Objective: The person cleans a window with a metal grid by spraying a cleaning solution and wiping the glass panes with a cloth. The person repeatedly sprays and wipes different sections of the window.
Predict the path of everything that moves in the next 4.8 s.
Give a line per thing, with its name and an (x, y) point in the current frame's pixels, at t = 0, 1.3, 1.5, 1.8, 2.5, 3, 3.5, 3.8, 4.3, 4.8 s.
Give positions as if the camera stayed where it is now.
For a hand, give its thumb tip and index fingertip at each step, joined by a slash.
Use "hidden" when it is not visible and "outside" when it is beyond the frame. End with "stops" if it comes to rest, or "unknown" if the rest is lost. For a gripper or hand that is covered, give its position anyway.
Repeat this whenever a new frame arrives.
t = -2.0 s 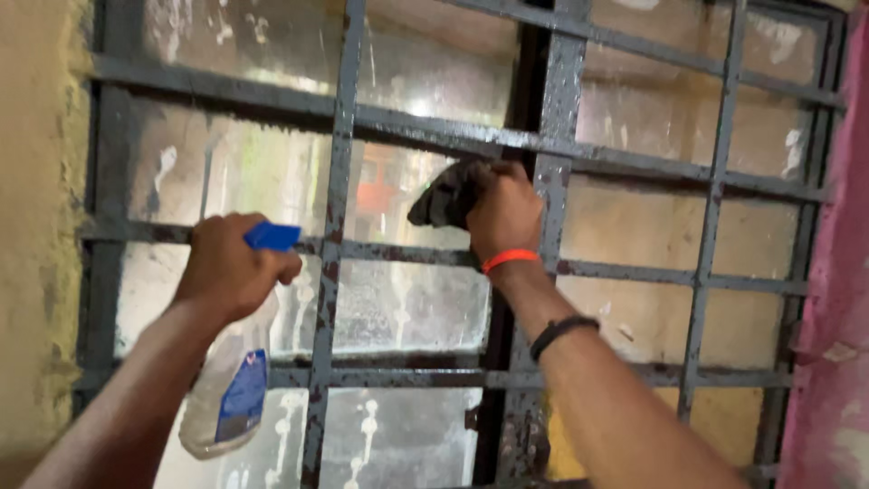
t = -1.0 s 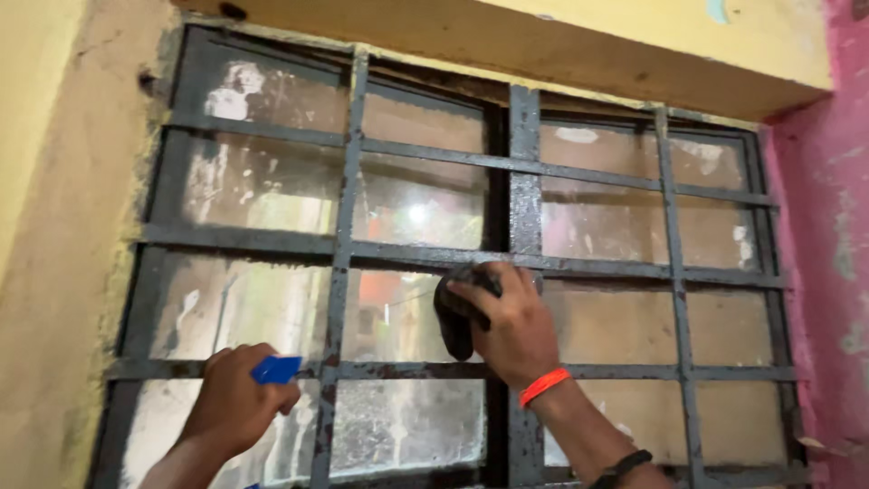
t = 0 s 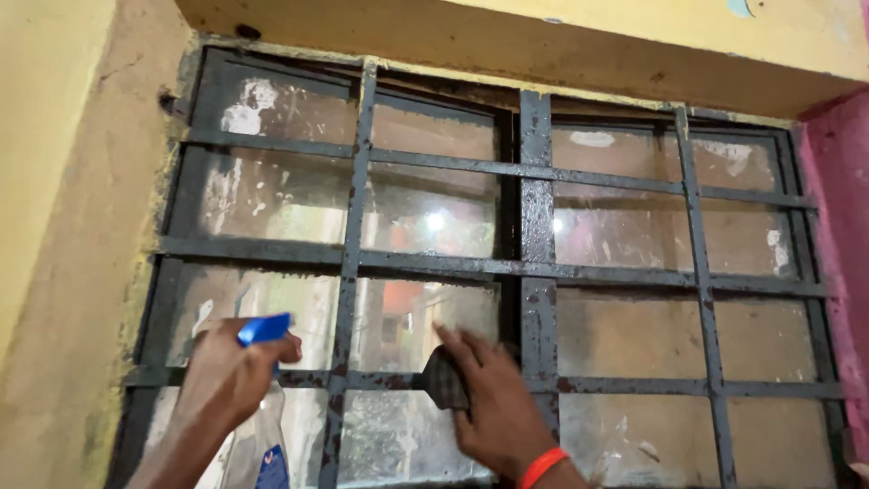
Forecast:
clear spray bottle with blue nozzle: (258, 428) (152, 336) (141, 335) (111, 336) (154, 367) (127, 371) (124, 365) (138, 343) (148, 350) (149, 351)
dark checkered cloth: (447, 378) (447, 379) (447, 379) (450, 374) (266, 188) (203, 188) (268, 208) (238, 206) (156, 172) (250, 197)
left hand: (288, 346)/(282, 346) (147, 219)/(126, 238) (146, 220)/(135, 236) (141, 204)/(111, 222) (197, 260)/(202, 266) (180, 279)/(185, 236) (171, 287)/(183, 253) (177, 274)/(185, 240) (187, 288)/(178, 228) (185, 290)/(191, 241)
right hand: (464, 398)/(444, 328) (451, 406)/(447, 335) (453, 408)/(449, 337) (453, 404)/(449, 333) (286, 180)/(249, 155) (203, 171)/(188, 167) (293, 192)/(289, 178) (270, 210)/(251, 190) (186, 162)/(165, 127) (270, 181)/(253, 162)

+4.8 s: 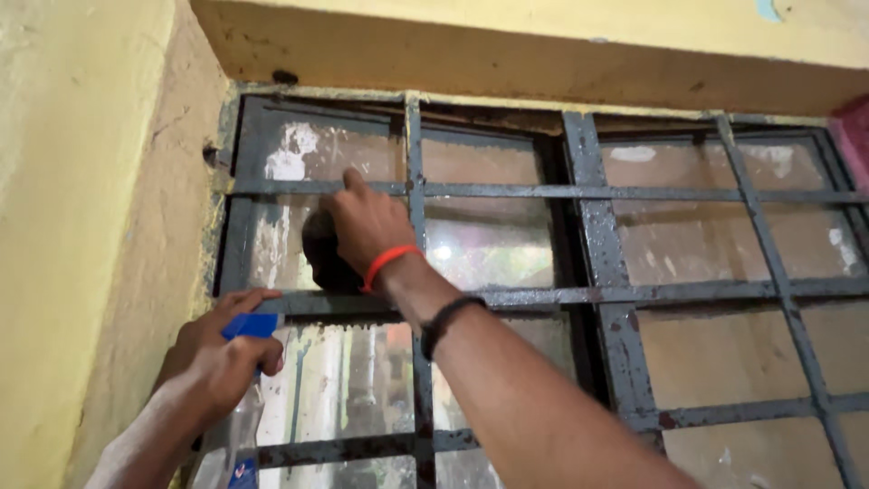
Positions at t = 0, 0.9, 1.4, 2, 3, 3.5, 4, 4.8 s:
clear spray bottle with blue nozzle: (239, 428) (256, 344) (234, 332) (258, 325) (259, 349) (237, 423) (224, 423) (313, 432)
dark checkered cloth: (326, 249) (340, 263) (307, 274) (470, 250) (422, 256) (440, 236) (425, 235) (463, 257)
left hand: (273, 355)/(271, 300) (258, 379)/(271, 379) (250, 347)/(246, 299) (267, 358)/(279, 345) (284, 355)/(273, 306) (265, 355)/(258, 313) (270, 336)/(267, 311) (357, 338)/(347, 311)
right hand: (346, 229)/(327, 212) (364, 246)/(354, 237) (323, 266)/(313, 256) (497, 246)/(500, 221) (454, 267)/(433, 245) (448, 255)/(469, 250) (433, 226)/(431, 201) (480, 265)/(497, 217)

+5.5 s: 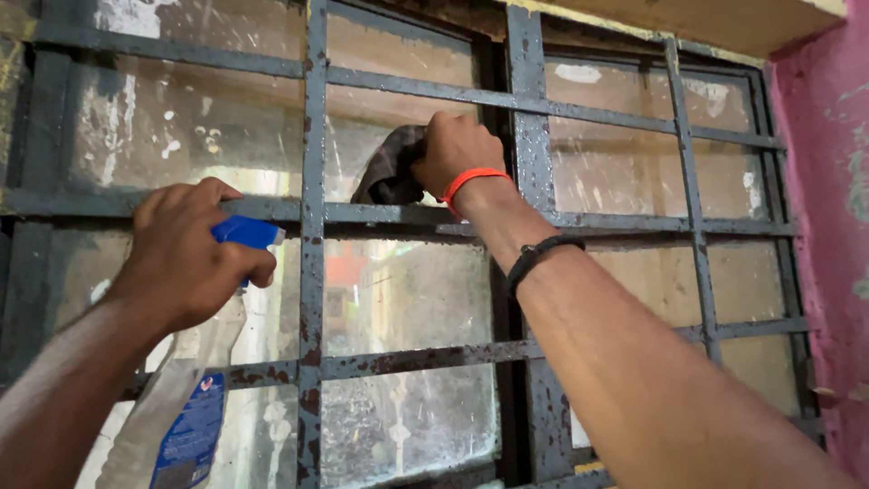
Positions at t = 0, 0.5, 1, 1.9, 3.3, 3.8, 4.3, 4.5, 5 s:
clear spray bottle with blue nozzle: (187, 374) (184, 373) (187, 380) (252, 260) (255, 256) (242, 243) (232, 238) (237, 231) (250, 229)
dark checkered cloth: (395, 166) (392, 166) (391, 180) (364, 131) outside outside outside outside (392, 160)
left hand: (261, 271)/(244, 244) (258, 270)/(246, 251) (267, 272)/(241, 221) (271, 264)/(237, 224) (265, 276)/(240, 248) (238, 276)/(226, 229) (237, 260)/(220, 207) (240, 255)/(220, 216) (265, 244)/(230, 182)
right hand: (423, 167)/(438, 149) (417, 171)/(439, 154) (416, 186)/(425, 173) (347, 140)/(396, 81) outside outside outside outside (419, 181)/(376, 115)

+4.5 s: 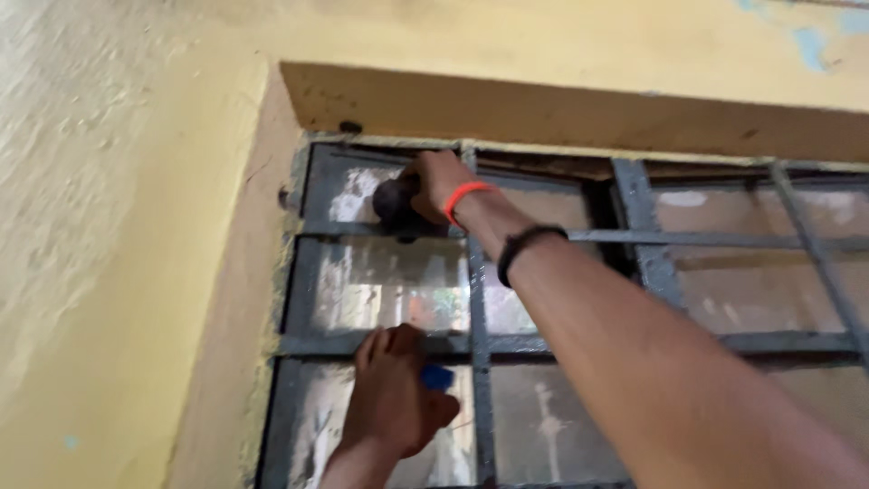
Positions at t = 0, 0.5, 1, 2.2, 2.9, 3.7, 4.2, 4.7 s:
clear spray bottle with blue nozzle: (436, 379) (438, 375) (443, 409) outside outside outside outside outside
dark checkered cloth: (396, 202) (548, 313) (542, 320) outside (668, 482) (645, 479) outside outside
left hand: (440, 399)/(423, 367) (452, 388)/(421, 338) (460, 435)/(422, 390) (452, 438)/(426, 419) outside outside outside outside
right hand: (417, 204)/(408, 180) (572, 328)/(532, 281) (564, 337)/(531, 291) outside/(617, 486) outside/(644, 435) (664, 485)/(628, 427) outside outside

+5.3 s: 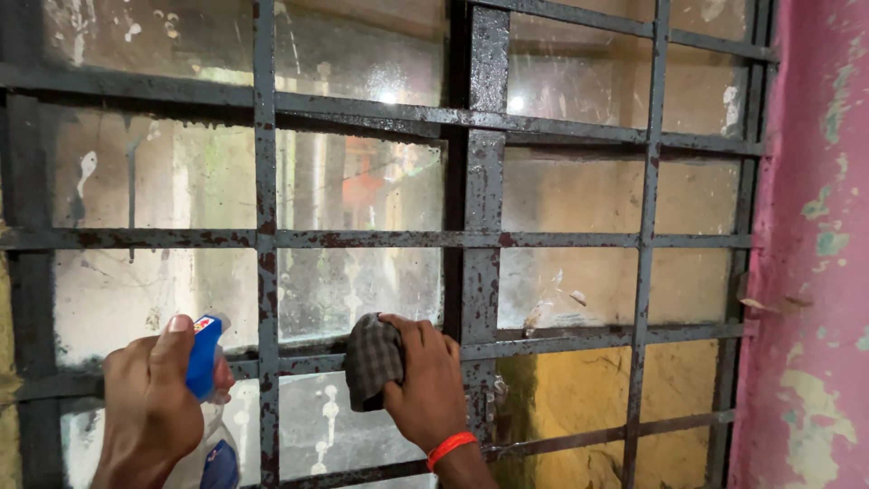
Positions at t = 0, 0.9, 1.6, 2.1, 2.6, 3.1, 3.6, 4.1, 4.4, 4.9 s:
clear spray bottle with blue nozzle: (210, 432) (191, 468) (195, 471) outside (199, 478) (222, 478) (209, 479) (198, 473) (120, 475) outside
dark checkered cloth: (372, 360) (399, 304) (369, 281) (389, 319) (428, 422) (325, 435) (330, 432) (372, 374) (381, 372) (379, 382)
left hand: (173, 316)/(215, 374) (198, 335)/(226, 394) (223, 326)/(245, 369) (222, 336)/(241, 382) (217, 347)/(233, 380) (231, 372)/(243, 403) (223, 364)/(238, 401) (198, 352)/(226, 396) (90, 334)/(151, 383) (37, 352)/(90, 396)
right hand: (396, 383)/(387, 318) (420, 305)/(433, 266) (365, 296)/(350, 265) (388, 321)/(363, 301) (445, 447)/(451, 407) (330, 423)/(371, 357) (327, 456)/(356, 378) (391, 355)/(400, 303) (400, 348)/(413, 326) (400, 353)/(408, 329)

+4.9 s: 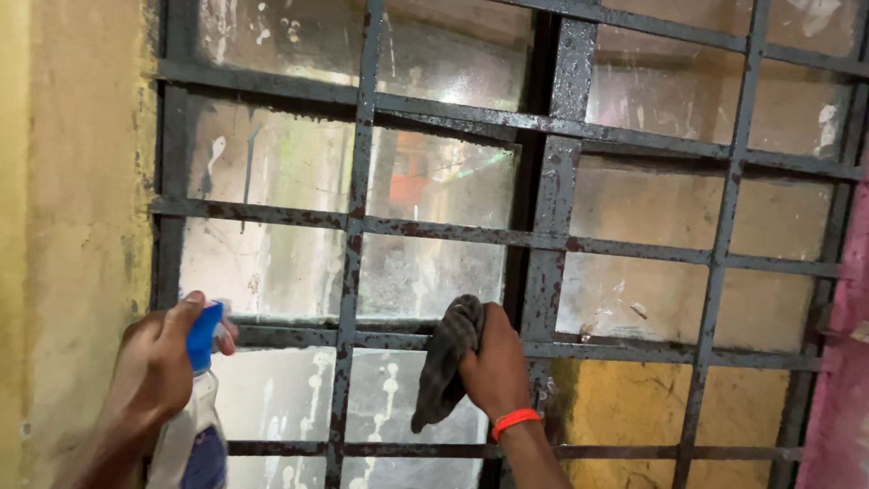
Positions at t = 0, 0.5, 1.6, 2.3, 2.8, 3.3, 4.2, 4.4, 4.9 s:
clear spray bottle with blue nozzle: (193, 414) (190, 426) (191, 442) (213, 376) (279, 374) (259, 428) (303, 436) (293, 421) outside
dark checkered cloth: (448, 360) (282, 307) (281, 279) (439, 312) (362, 287) (417, 271) (421, 345) (422, 348) (422, 356)
left hand: (192, 295)/(221, 337) (209, 323)/(233, 343) (220, 318)/(244, 326) (208, 323)/(230, 338) (284, 306)/(294, 362) (306, 287)/(302, 347) (343, 340)/(331, 343) (313, 348)/(296, 350) (301, 434)/(284, 438)
right hand: (469, 337)/(478, 316) (288, 277)/(266, 252) (272, 319)/(251, 269) (458, 293)/(453, 252) (378, 313)/(341, 284) (438, 301)/(411, 281) (440, 344)/(435, 297) (437, 348)/(434, 300) (437, 359)/(436, 311)

